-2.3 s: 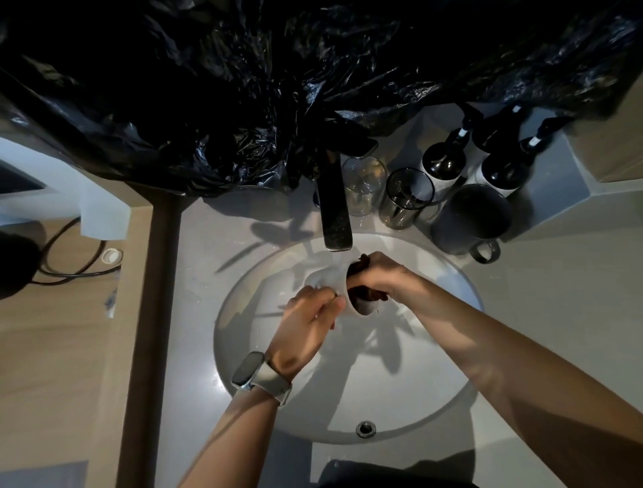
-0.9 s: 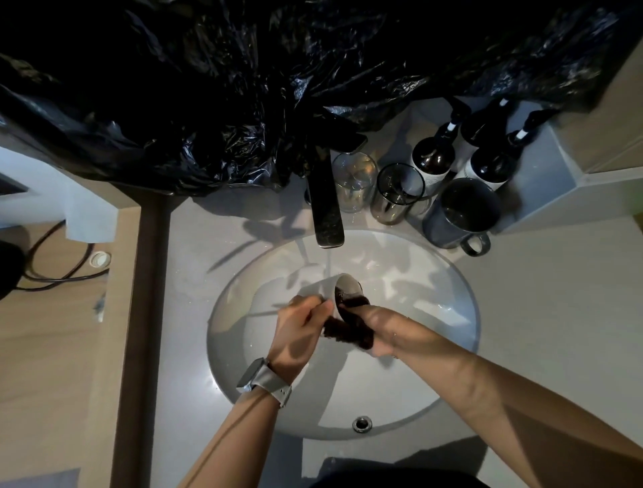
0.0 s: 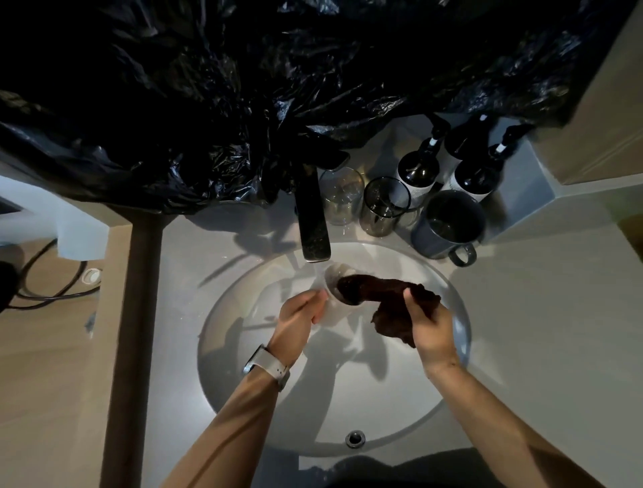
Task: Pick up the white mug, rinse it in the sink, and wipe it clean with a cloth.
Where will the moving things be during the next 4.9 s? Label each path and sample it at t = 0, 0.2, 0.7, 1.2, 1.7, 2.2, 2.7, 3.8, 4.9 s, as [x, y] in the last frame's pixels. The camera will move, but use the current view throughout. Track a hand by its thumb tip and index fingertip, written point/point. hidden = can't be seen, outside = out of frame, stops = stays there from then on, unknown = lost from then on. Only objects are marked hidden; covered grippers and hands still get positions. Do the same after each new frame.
white ceramic mug: [336, 291] [338, 288] [344, 288] [320, 305] [332, 273] [327, 281] [319, 298] [240, 263] [226, 236]
dark reddish-brown cloth: [397, 306] [420, 308] [423, 315] [411, 319] [412, 304] [355, 229] [386, 289] [395, 340] [390, 342]
black faucet lever: [327, 156] [327, 156] [327, 156] [327, 156] [327, 156] [326, 155] [334, 174] stops
left hand: [325, 293]/[315, 316] [330, 288]/[335, 305] [324, 269]/[322, 276] [293, 310]/[284, 315] [322, 271]/[317, 292] [297, 285]/[301, 300] [308, 299]/[307, 320] [220, 284]/[234, 293] [384, 350]/[374, 318]
right hand: [409, 289]/[396, 298] [436, 288]/[424, 294] [435, 296]/[428, 296] [424, 294]/[412, 304] [414, 282]/[408, 286] [338, 212]/[325, 138] [382, 267]/[385, 226] [391, 320]/[390, 307] [393, 366]/[373, 310]

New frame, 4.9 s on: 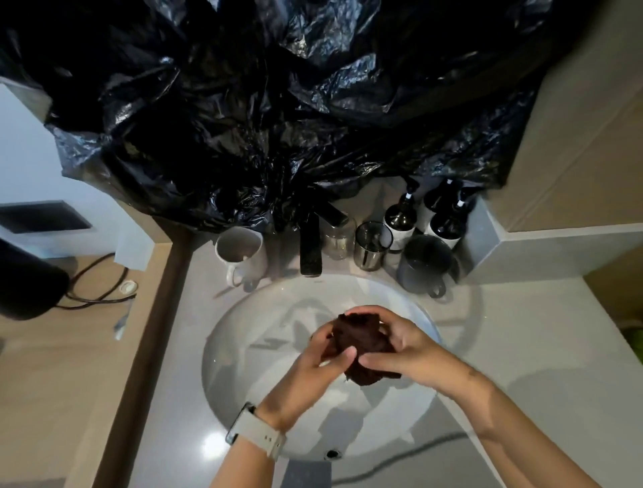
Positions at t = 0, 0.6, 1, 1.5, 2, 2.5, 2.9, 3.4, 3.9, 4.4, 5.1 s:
dark reddish-brown cloth: [363, 345] [360, 343] [352, 321] [359, 341] [342, 334] [344, 347] [382, 345] [373, 373] [348, 362] [342, 325] [350, 353]
left hand: [357, 350]/[353, 328] [329, 313]/[316, 336] [357, 360]/[331, 300] [367, 335]/[357, 320] [332, 349]/[319, 334] [372, 354]/[379, 353] [358, 326]/[349, 326] [350, 345]/[345, 345] [358, 338]/[385, 360] [336, 330]/[326, 334] [343, 336]/[328, 331]
right hand: [362, 361]/[351, 316] [391, 338]/[395, 325] [363, 317]/[354, 298] [385, 361]/[377, 314] [357, 354]/[358, 344] [361, 329]/[348, 320] [370, 352]/[372, 357] [357, 377]/[355, 379] [364, 325]/[355, 322] [353, 337]/[357, 336] unknown

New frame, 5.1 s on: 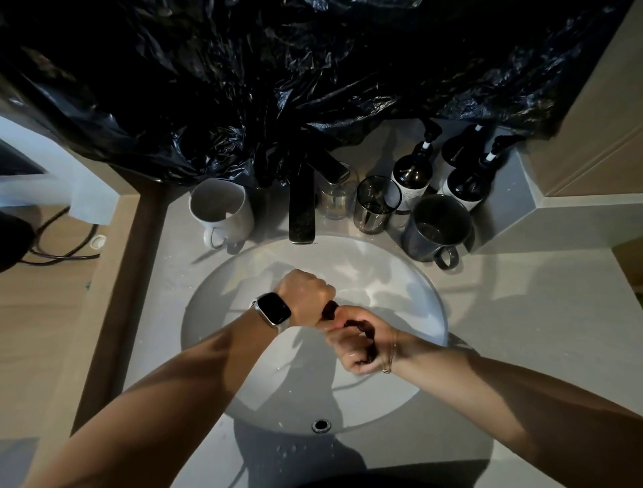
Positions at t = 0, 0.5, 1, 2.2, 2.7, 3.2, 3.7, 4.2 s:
white ceramic mug: [221, 212] [221, 212] [221, 212] [221, 212] [221, 212] [221, 212] [221, 219] [298, 300]
dark reddish-brown cloth: [344, 322] [349, 313] [372, 310] [379, 309] [344, 314] [359, 282] [369, 290] [350, 315]
left hand: [336, 305]/[320, 298] [328, 321]/[327, 303] [361, 318]/[371, 316] [363, 332]/[388, 316] [342, 311]/[356, 312] [237, 250]/[207, 235] [211, 241]/[226, 253] [267, 318]/[260, 340]

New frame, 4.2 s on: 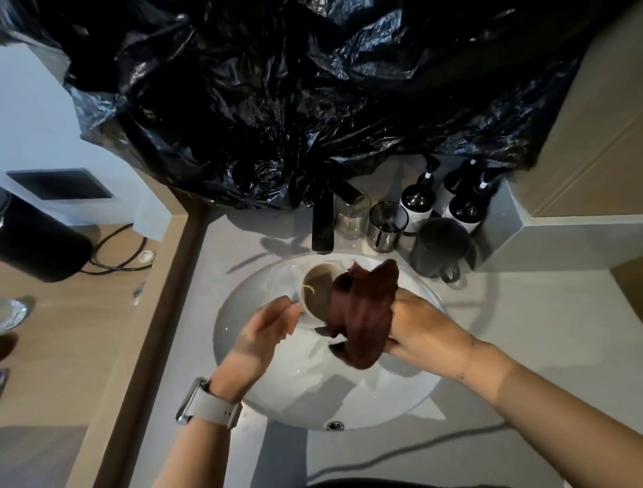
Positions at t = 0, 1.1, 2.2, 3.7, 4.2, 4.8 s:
white ceramic mug: [320, 294] [369, 306] [365, 296] [367, 314] [372, 304] [356, 303]
dark reddish-brown cloth: [363, 311] [371, 360] [374, 334] [384, 354] [377, 341] [396, 334]
left hand: [295, 306]/[287, 328] [363, 272]/[374, 286] [358, 279]/[355, 289] [371, 293]/[376, 327] [372, 287]/[386, 312] [349, 281]/[369, 291]
right hand: [366, 339]/[371, 335] [370, 313]/[358, 315] [371, 296]/[350, 302] [384, 346]/[378, 338] [384, 329]/[386, 336] [404, 326]/[402, 314]

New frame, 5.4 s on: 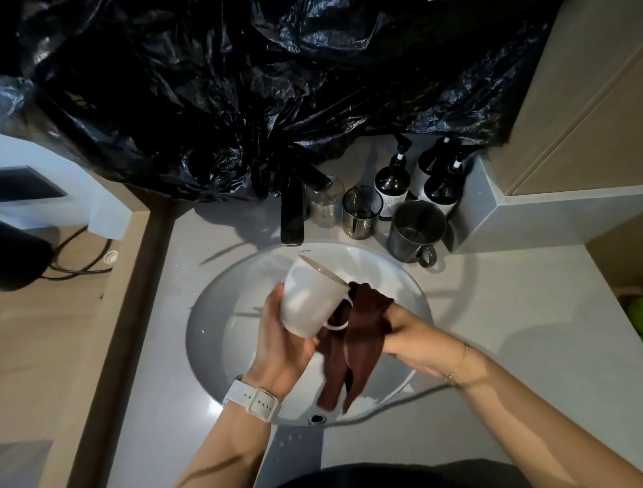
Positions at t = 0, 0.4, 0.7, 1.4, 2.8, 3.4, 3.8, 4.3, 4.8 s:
white ceramic mug: [313, 297] [325, 300] [317, 305] [318, 305] [335, 310] [322, 282] [340, 293] [348, 297] [336, 318]
dark reddish-brown cloth: [358, 337] [359, 310] [357, 310] [353, 279] [390, 329] [383, 298] [385, 301] [386, 314] [370, 301]
left hand: [287, 283]/[316, 284] [302, 292]/[333, 287] [328, 298]/[329, 287] [341, 342]/[310, 275] [356, 350]/[333, 270] [323, 275]/[336, 267] [350, 295]/[337, 271] [308, 263]/[333, 268] [317, 289]/[349, 298]
right hand: [347, 345]/[333, 313] [366, 296]/[355, 304] [359, 287]/[353, 301] [347, 297]/[342, 267] [343, 288]/[355, 289] [385, 258]/[375, 256] [377, 252]/[374, 259] [376, 256]/[367, 269] [353, 308]/[355, 298]

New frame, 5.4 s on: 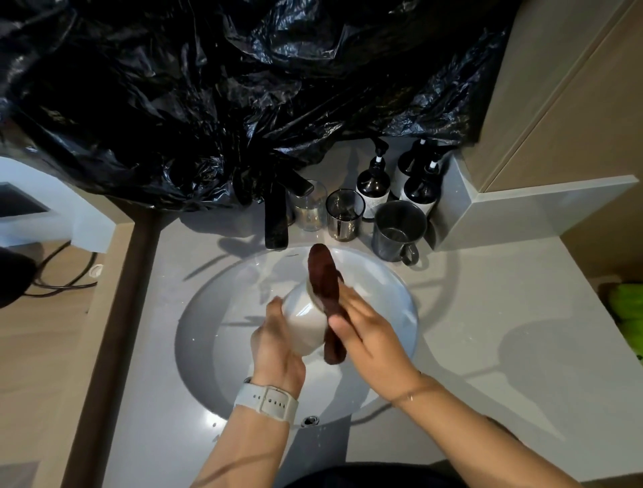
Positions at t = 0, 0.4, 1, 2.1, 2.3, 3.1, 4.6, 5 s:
white ceramic mug: [304, 317] [301, 316] [304, 317] [309, 289] [304, 298] [316, 284] hidden [349, 295]
dark reddish-brown cloth: [328, 297] [327, 302] [331, 317] [338, 329] [334, 297] [344, 320] hidden hidden
left hand: [284, 292]/[298, 302] [279, 294]/[291, 305] [279, 292]/[297, 301] [312, 285]/[319, 309] [293, 275]/[311, 288] [319, 271]/[322, 290] unknown
right hand: [330, 310]/[321, 280] [328, 305]/[320, 278] [324, 312]/[330, 282] [334, 271]/[314, 292] [320, 291]/[336, 274] [335, 271]/[320, 286] unknown

